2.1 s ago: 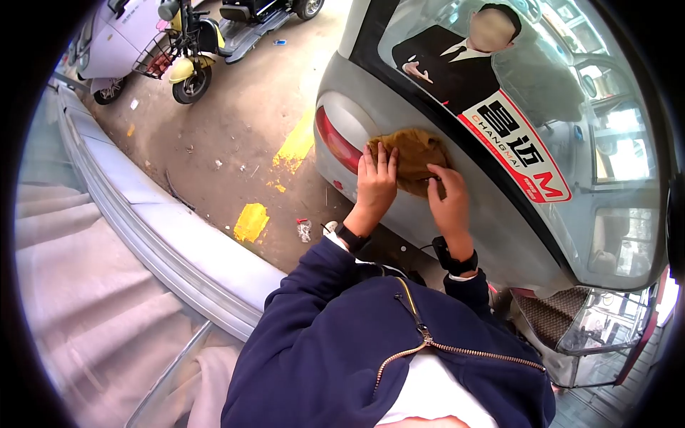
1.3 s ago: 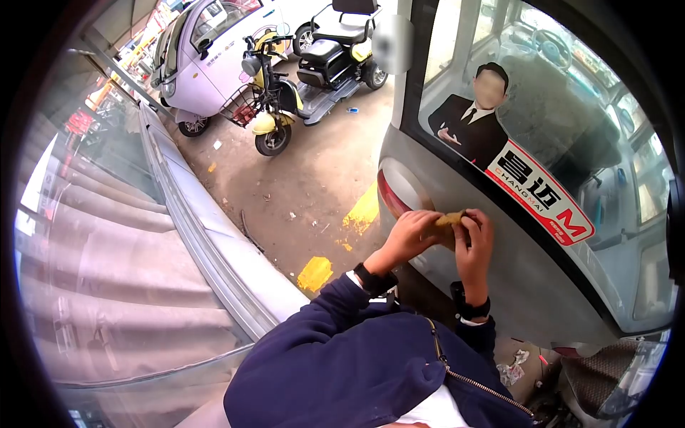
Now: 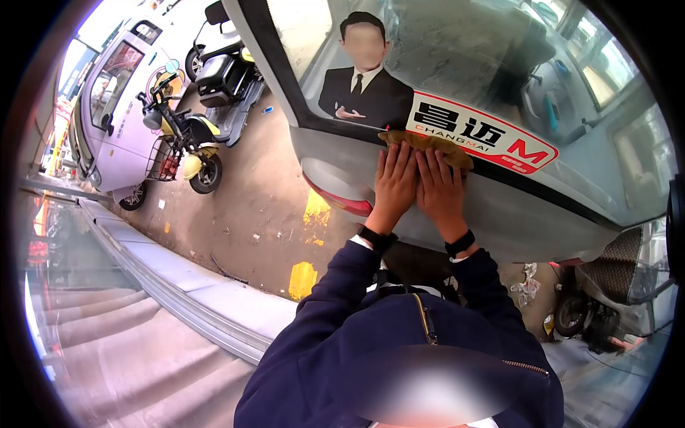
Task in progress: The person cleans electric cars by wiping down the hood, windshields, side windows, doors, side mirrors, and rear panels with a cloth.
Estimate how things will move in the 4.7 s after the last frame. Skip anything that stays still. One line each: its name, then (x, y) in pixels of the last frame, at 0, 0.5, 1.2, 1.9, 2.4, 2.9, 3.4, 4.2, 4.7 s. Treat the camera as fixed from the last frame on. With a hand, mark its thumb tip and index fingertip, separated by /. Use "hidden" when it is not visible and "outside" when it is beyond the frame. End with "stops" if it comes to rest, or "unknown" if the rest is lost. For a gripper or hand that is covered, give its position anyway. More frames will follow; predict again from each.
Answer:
mustard-brown cleaning cloth: (426, 148) (425, 158) (575, 214) (562, 223) (597, 229) (583, 242) (612, 229) (579, 265) (603, 248)
left hand: (417, 172)/(415, 149) (420, 180)/(412, 158) (568, 234)/(576, 218) (552, 243)/(557, 228) (590, 245)/(597, 234) (577, 256)/(583, 247) (609, 242)/(616, 236) (574, 283)/(581, 277) (599, 264)/(606, 257)
right hand: (420, 177)/(417, 152) (422, 186)/(421, 163) (564, 234)/(574, 217) (543, 238)/(554, 221) (588, 236)/(597, 231) (577, 248)/(583, 248) (607, 234)/(612, 233) (570, 279)/(573, 275) (595, 253)/(599, 253)

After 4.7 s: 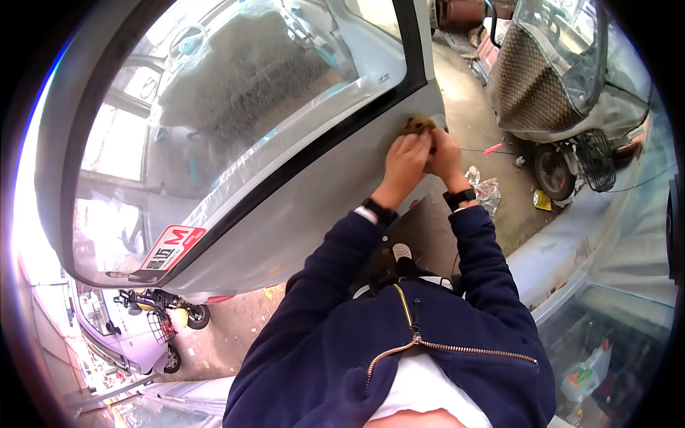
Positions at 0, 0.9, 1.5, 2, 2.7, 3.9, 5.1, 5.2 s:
mustard-brown cleaning cloth: (418, 128) (429, 170) (299, 217) (237, 289) (232, 273) (204, 301) (223, 299) (221, 301)
left hand: (423, 154)/(426, 135) (414, 206)/(409, 169) (276, 265)/(271, 253) (212, 319)/(200, 311) (219, 311)/(209, 302) (199, 334)/(191, 332) (191, 316)/(186, 310) (189, 315)/(183, 307)
right hand: (422, 142)/(429, 134) (437, 170)/(440, 165) (321, 197)/(297, 205) (248, 250)/(243, 251) (244, 242)/(239, 233) (213, 251)/(208, 245) (268, 283)/(262, 269) (266, 290)/(260, 282)

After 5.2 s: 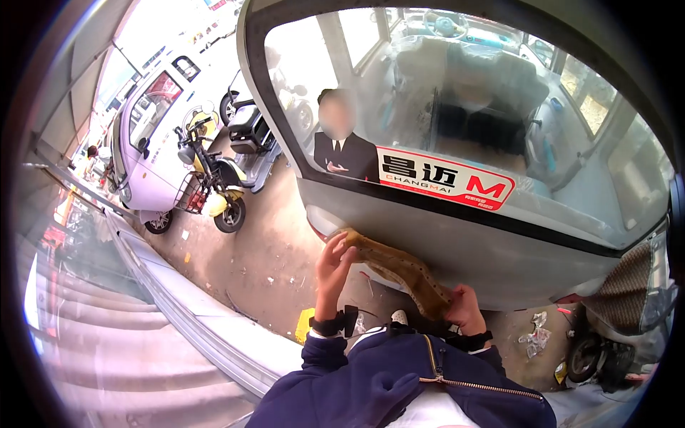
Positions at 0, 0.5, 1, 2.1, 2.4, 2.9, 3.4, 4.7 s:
mustard-brown cleaning cloth: (398, 269) (383, 290) (413, 279) (443, 271) (466, 190) (450, 176) (428, 238) (411, 194)
left hand: (352, 250)/(347, 233) (338, 258)/(332, 236) (331, 266)/(322, 248) (361, 262)/(361, 249) (407, 199)/(413, 170) (441, 182)/(437, 152) (420, 247)/(419, 221) (416, 230)/(397, 209)
right hand: (447, 297)/(435, 283) (430, 292)/(423, 287) (492, 266)/(486, 260) (515, 272)/(512, 262) (524, 210)/(548, 183) (460, 176)/(478, 162) (441, 252)/(449, 234) (389, 206)/(386, 188)

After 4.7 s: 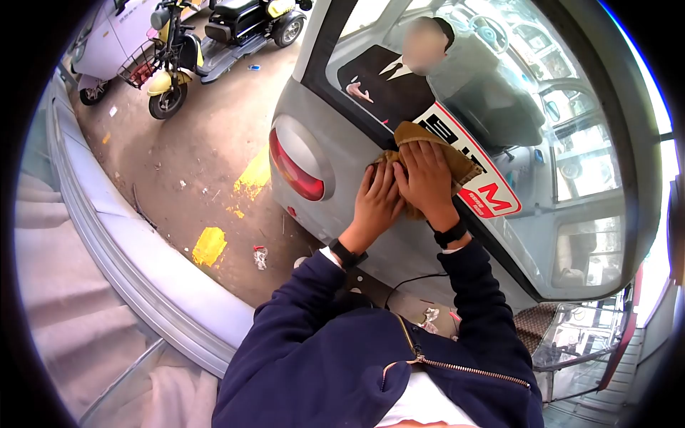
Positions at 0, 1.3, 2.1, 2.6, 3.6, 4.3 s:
mustard-brown cleaning cloth: (423, 163) (408, 191) (426, 217) (421, 207) (282, 101) (296, 98)
left hand: (403, 197)/(398, 168) (398, 214)/(411, 197) (412, 231)/(435, 205) (407, 225)/(437, 202) (266, 130)/(271, 103) (286, 119)/(291, 98)
right hand: (397, 163)/(403, 143) (413, 204)/(416, 188) (441, 241)/(450, 225) (432, 231)/(440, 211) (283, 108)/(283, 87) (301, 100)/(304, 83)

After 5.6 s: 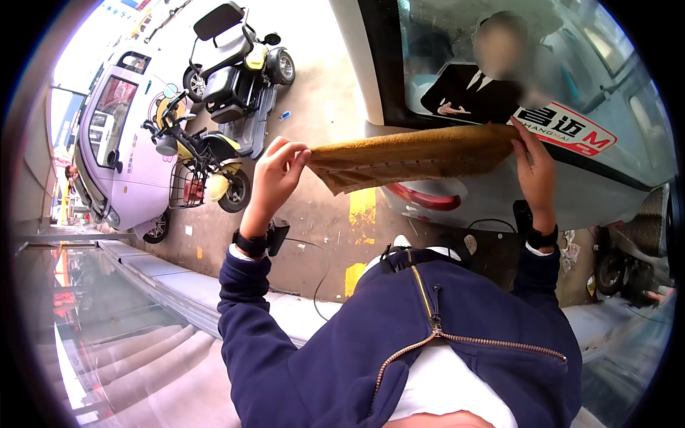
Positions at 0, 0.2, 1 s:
mustard-brown cleaning cloth: (412, 156) (419, 169) (359, 221)
left hand: (309, 152)/(305, 150) (324, 182)/(326, 183) (345, 205)/(350, 205)
right hand: (512, 141)/(512, 119) (507, 152)/(503, 141) (368, 226)/(359, 201)

